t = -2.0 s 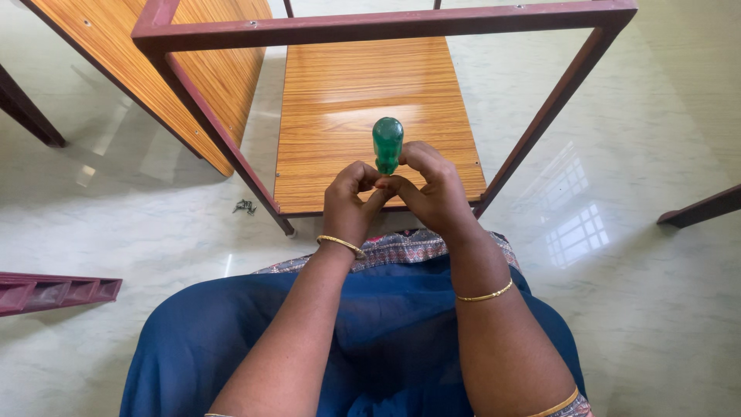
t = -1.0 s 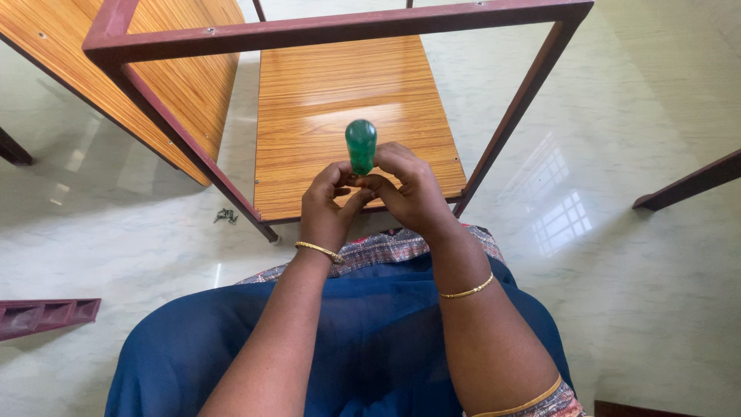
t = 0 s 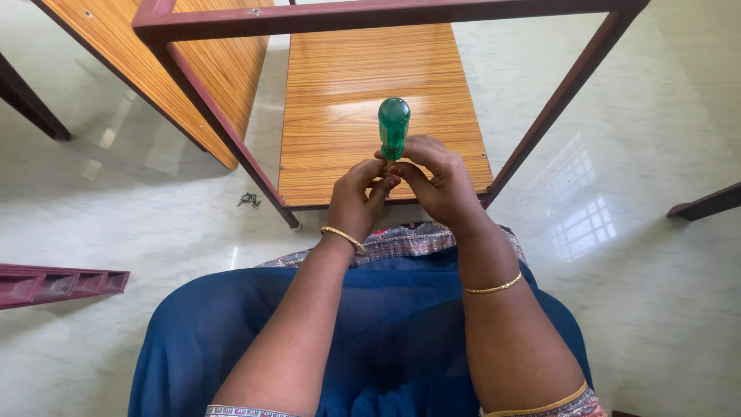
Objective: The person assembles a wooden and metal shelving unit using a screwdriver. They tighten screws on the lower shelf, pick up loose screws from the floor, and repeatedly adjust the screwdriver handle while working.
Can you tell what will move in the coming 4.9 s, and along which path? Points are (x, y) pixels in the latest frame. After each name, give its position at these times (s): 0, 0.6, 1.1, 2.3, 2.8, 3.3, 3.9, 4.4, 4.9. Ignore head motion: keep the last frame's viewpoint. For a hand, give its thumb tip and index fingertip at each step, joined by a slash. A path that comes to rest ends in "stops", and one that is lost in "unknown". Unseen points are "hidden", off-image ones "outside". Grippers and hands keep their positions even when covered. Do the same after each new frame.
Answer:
screwdriver with green handle and yellow shaft: (390, 161) (385, 169) (396, 157) (326, 195) (329, 195) (335, 185) (333, 179) stops
left hand: (399, 178)/(393, 164) (396, 179)/(377, 176) (381, 176)/(378, 161) (320, 201)/(316, 202) (324, 202)/(320, 201) (324, 194)/(328, 184) (322, 189)/(324, 175) (348, 195)/(344, 181) (222, 173)/(234, 176)
right hand: (389, 169)/(383, 148) (385, 178)/(382, 159) (384, 171)/(383, 161) (391, 199)/(393, 186) (395, 193)/(395, 193) (396, 194)/(392, 192) (385, 181)/(378, 179) (354, 183)/(355, 183) (357, 183)/(352, 181)

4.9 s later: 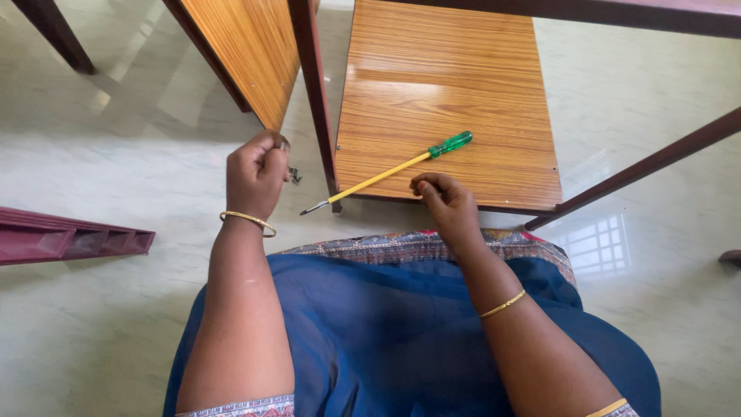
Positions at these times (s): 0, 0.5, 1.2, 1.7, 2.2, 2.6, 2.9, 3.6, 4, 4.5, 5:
left hand: (277, 151)/(289, 156) (292, 186)/(288, 188) (281, 180)/(286, 180) (299, 199)/(304, 191) (282, 187)/(271, 170) (286, 185)/(290, 170) (297, 182)/(296, 167) (302, 185)/(302, 175) (275, 187)/(266, 187) (284, 183)/(285, 175) (290, 170)/(288, 163)
right hand: (420, 183)/(413, 179) (429, 181)/(422, 175) (426, 184)/(419, 180) (418, 187)/(413, 182) (418, 188)/(412, 183) (414, 190)/(408, 186) (415, 191)/(408, 186) stops

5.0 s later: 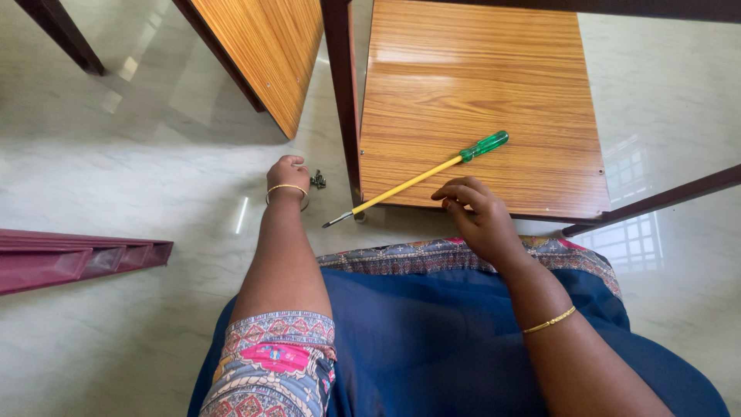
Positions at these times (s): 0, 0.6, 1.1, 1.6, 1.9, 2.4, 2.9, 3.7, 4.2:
maroon metal table frame with wooden shelf: (478, 91) (478, 91) (503, 68) (505, 65) (506, 67) (505, 63) (494, 38) (499, 30) (513, 26)
left hand: (302, 168)/(300, 160) outside outside outside outside outside outside outside outside
right hand: (447, 202)/(438, 194) (678, 111)/(729, 42) (639, 47)/outside (629, 65)/outside (617, 76)/outside (596, 67)/outside (566, 14)/outside outside outside

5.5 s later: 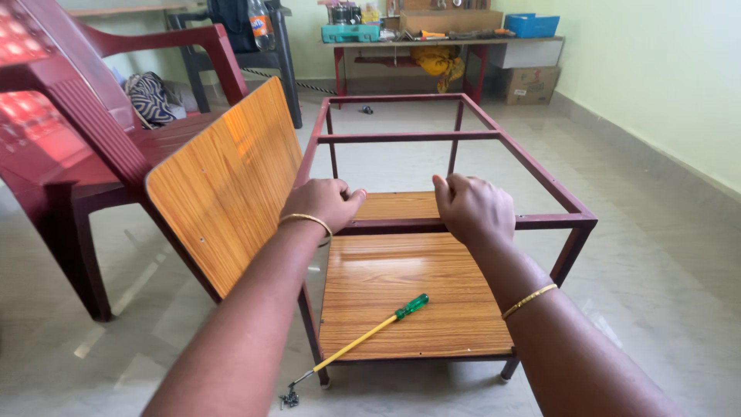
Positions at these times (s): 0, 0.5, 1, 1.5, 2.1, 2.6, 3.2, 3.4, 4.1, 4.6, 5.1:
screwdriver with green handle and yellow shaft: (362, 338) (362, 338) (362, 338) (362, 338) (362, 338) (362, 338) (362, 338) (362, 338) (362, 338) (365, 330) (351, 355)
left hand: (365, 191)/(350, 206) (362, 196)/(345, 173) (356, 217)/(335, 176) (346, 281)/(328, 204) (327, 356)/(319, 306) (280, 388)/(287, 360) (292, 378)/(304, 359) (298, 377)/(305, 351) (298, 349)/(277, 332) (327, 364)/(317, 357) (307, 348)/(305, 346)
right hand: (438, 180)/(449, 197) (429, 218)/(445, 182) (424, 258)/(448, 193) (436, 278)/(446, 207) (429, 352)/(445, 317) (433, 371)/(443, 341) (437, 373)/(447, 348) (444, 364)/(455, 343) (393, 383)/(400, 339) (369, 360)/(356, 336) (367, 353)/(361, 346)

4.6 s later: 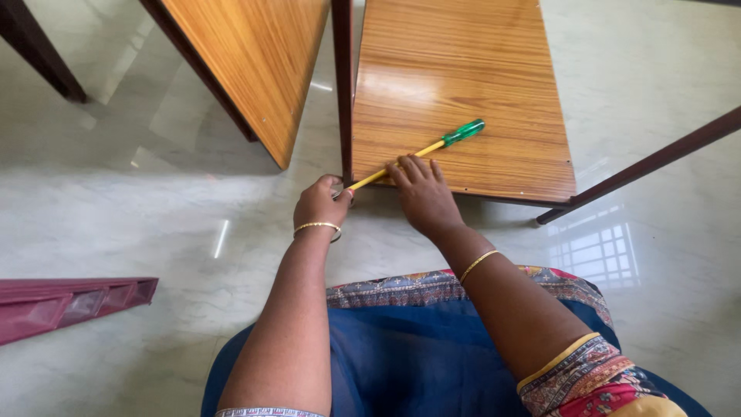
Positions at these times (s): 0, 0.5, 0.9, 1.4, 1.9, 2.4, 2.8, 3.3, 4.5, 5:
screwdriver with green handle and yellow shaft: (408, 160) (406, 183) (356, 175) (315, 31) (320, 52) (368, 64) (449, 146) (337, 143) outside outside
maroon metal table frame with wooden shelf: (456, 81) (456, 81) (456, 81) (470, 69) (465, 76) (470, 83) (494, 92) (501, 91) (500, 84) (503, 100)
left hand: (353, 192)/(340, 183) (346, 173)/(339, 171) (383, 90)/(407, 81) outside outside (398, 31)/outside (549, 78)/(537, 6) (379, 39)/(397, 29) outside (383, 6)/outside
right hand: (401, 193)/(388, 165) (415, 187)/(407, 178) (462, 167)/(469, 120) (618, 81)/outside (585, 120)/outside (630, 109)/outside (654, 46)/outside (483, 13)/outside (724, 73)/(725, 36) (667, 41)/(683, 34)

